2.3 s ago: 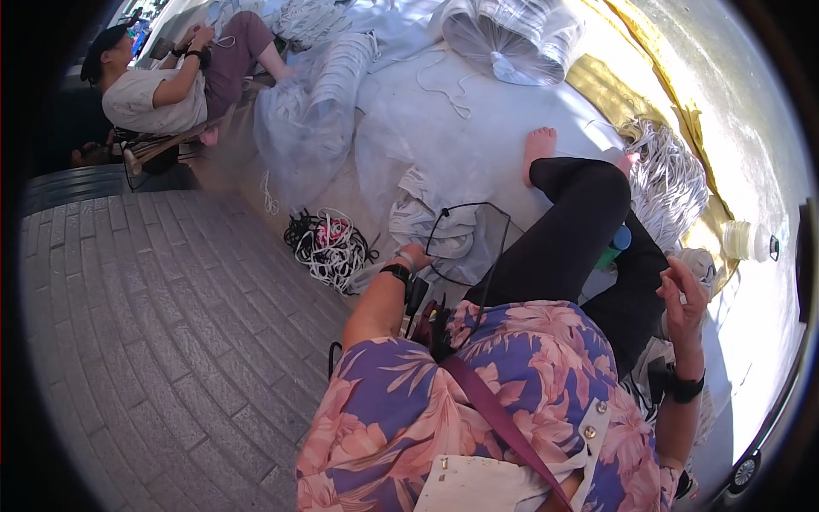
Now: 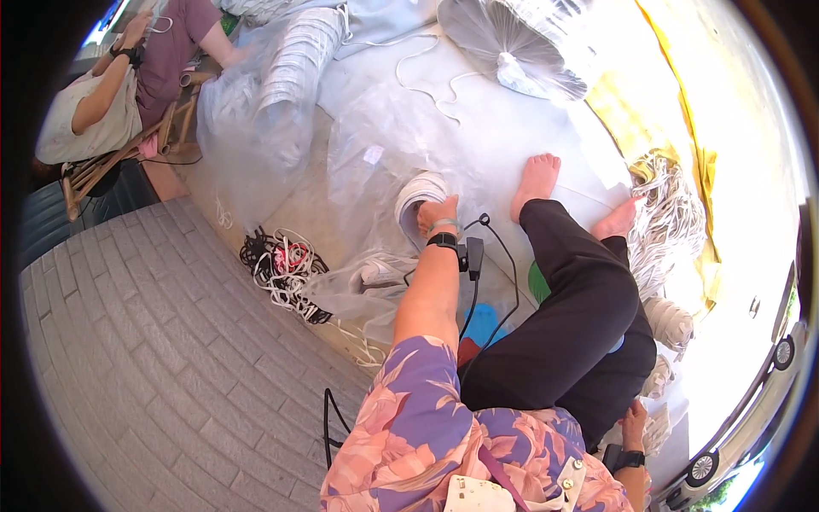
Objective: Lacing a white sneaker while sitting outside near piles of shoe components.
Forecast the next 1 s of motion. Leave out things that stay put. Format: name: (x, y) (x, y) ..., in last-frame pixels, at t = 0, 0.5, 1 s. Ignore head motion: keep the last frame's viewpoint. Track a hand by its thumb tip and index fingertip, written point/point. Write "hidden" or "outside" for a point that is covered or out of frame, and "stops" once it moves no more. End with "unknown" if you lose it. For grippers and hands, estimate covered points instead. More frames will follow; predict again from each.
left hand: (453, 200)/(436, 209) (432, 206)/(422, 215) (441, 195)/(418, 203)
right hand: (627, 405)/(624, 404) (621, 414)/(619, 413) (609, 421)/(605, 419)

